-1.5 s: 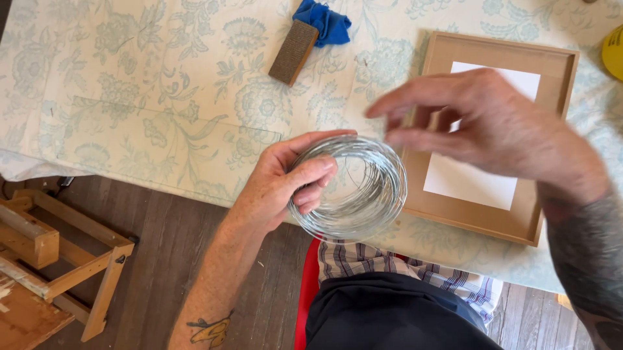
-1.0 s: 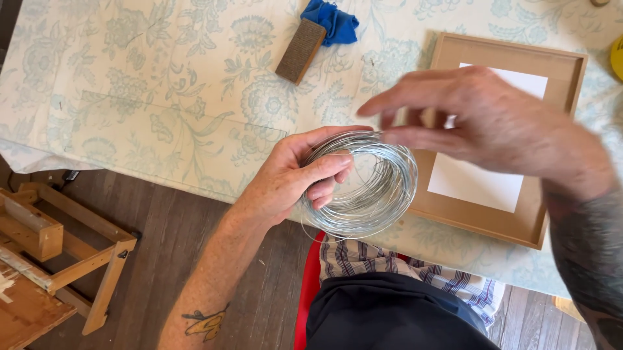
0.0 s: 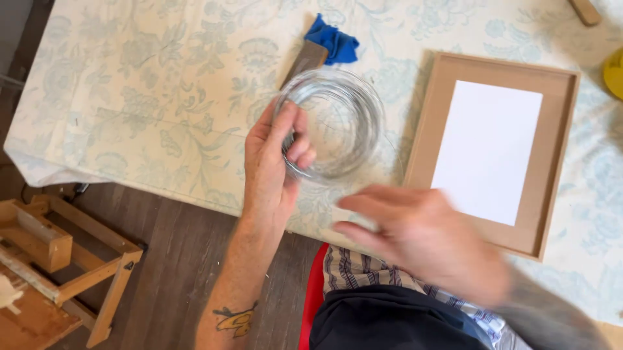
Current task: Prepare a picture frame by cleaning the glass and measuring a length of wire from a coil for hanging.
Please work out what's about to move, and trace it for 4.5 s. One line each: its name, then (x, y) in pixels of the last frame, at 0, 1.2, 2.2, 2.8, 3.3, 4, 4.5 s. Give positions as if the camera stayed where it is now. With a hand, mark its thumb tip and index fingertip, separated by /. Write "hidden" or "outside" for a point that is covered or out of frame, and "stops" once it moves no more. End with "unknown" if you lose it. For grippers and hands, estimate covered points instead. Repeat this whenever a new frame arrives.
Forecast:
coil of silver wire: (329, 124) (362, 140) (387, 133) (381, 130) (388, 130) (384, 138) (391, 147)
left hand: (293, 105)/(293, 117) (290, 132)/(300, 98) (373, 138)/(400, 65) (351, 117)/(379, 64) (358, 119)/(360, 147) (344, 114)/(352, 142) (352, 118)/(331, 155)
right hand: (339, 236)/(340, 209) (382, 172)/(414, 35) (402, 148)/(401, 35) (403, 115)/(394, 52) (407, 116)/(409, 47) (409, 127)/(394, 84) (403, 154)/(392, 112)

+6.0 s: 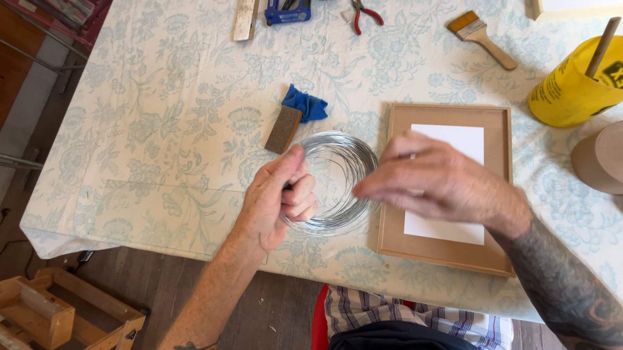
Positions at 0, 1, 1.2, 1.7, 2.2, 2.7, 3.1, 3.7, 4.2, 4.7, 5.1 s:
coil of silver wire: (330, 183) (323, 132) (319, 130) (338, 143) (342, 162) (352, 174) (350, 184) (353, 187) (354, 181) (344, 169) (353, 172)
left hand: (297, 149)/(290, 184) (266, 107)/(272, 148) (258, 112)/(267, 148) (284, 139)/(295, 167) (304, 151)/(295, 191) (313, 148)/(308, 192) (320, 153)/(320, 198) (310, 160)/(310, 192) (308, 149)/(316, 196) (293, 158)/(309, 208) (295, 160)/(320, 211)
right hand: (378, 202)/(362, 191) (360, 143)/(346, 120) (418, 100)/(422, 93) (354, 155)/(342, 142) (358, 164)/(364, 179) (368, 140)/(382, 170) (359, 147)/(382, 184) (375, 134)/(354, 159) (375, 126)/(386, 169) (387, 121)/(386, 169) (374, 138)/(393, 170)

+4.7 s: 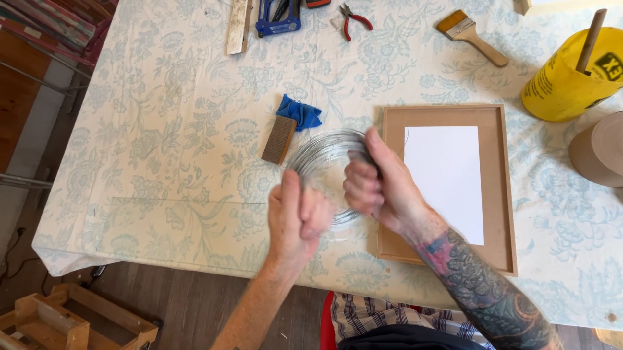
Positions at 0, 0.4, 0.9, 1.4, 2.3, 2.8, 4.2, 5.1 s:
coil of silver wire: (333, 179) (343, 182) (343, 180) (350, 190) (337, 189) (343, 191) (345, 198) (368, 210)
left hand: (283, 171)/(301, 219) (283, 174)/(312, 222) (297, 167)/(304, 216) (303, 168)/(303, 206) (294, 191)/(289, 212) (310, 199)/(299, 214) (299, 185)/(292, 207) (312, 182)/(313, 218)
right hand: (372, 130)/(374, 177) (362, 146)/(382, 177) (364, 144)/(379, 176) (362, 155)/(370, 175) (351, 211)/(364, 138) (349, 177)/(328, 141) (357, 183)/(368, 163) (356, 190)/(360, 177)

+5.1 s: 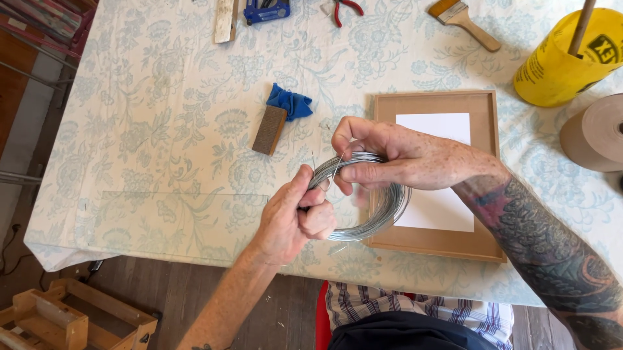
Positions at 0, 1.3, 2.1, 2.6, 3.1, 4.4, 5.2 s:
coil of silver wire: (358, 196) (355, 199) (350, 198) (339, 198) (343, 197) (347, 186) (350, 184)
left hand: (301, 169)/(303, 206) (311, 185)/(296, 199) (322, 177)/(314, 205) (318, 165)/(317, 164) (321, 165)/(305, 167) (330, 173)/(306, 155) (312, 154)/(322, 139)
right hand: (344, 176)/(349, 163) (357, 180)/(331, 157) (346, 197)/(330, 170) (332, 179)/(331, 162) (334, 173)/(339, 156) (344, 165)/(335, 153) (344, 159)/(334, 149)

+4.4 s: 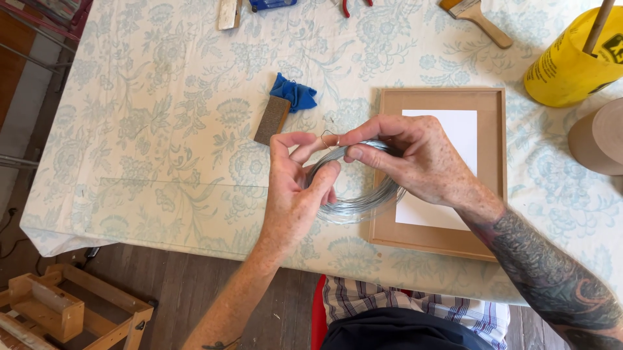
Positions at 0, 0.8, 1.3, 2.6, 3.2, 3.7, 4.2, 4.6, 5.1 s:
left hand: (335, 165)/(311, 146) (318, 145)/(329, 130) (333, 160)/(334, 164) (315, 150)/(342, 162) (325, 157)/(332, 143) (323, 165)/(334, 145) (325, 167)/(326, 146) (324, 163)/(332, 155) (342, 179)/(334, 170)

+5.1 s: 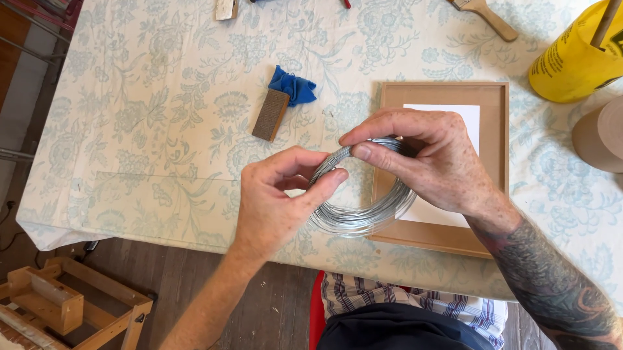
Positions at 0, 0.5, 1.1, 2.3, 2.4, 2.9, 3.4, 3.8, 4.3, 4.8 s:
coil of silver wire: (361, 186) (356, 180) (356, 178) (347, 176) (338, 172) (356, 181) (334, 186) (334, 170) (331, 166) (327, 163)
left hand: (343, 176)/(335, 167) (349, 184)/(320, 136) (324, 168)/(336, 160) (333, 160)/(340, 124) (316, 160)/(329, 134) (338, 212)/(352, 214) (323, 220)/(330, 215) (318, 197)/(325, 189) (311, 195)/(317, 176) (352, 224)/(358, 208)
right hand: (357, 151)/(347, 140) (358, 151)/(349, 138) (359, 151)/(348, 142) (344, 160)/(334, 131) (366, 191)/(347, 111) (370, 182)/(342, 163) (495, 258)/(465, 234) (516, 248)/(505, 233) (531, 249)/(521, 239) (454, 184)/(419, 159)

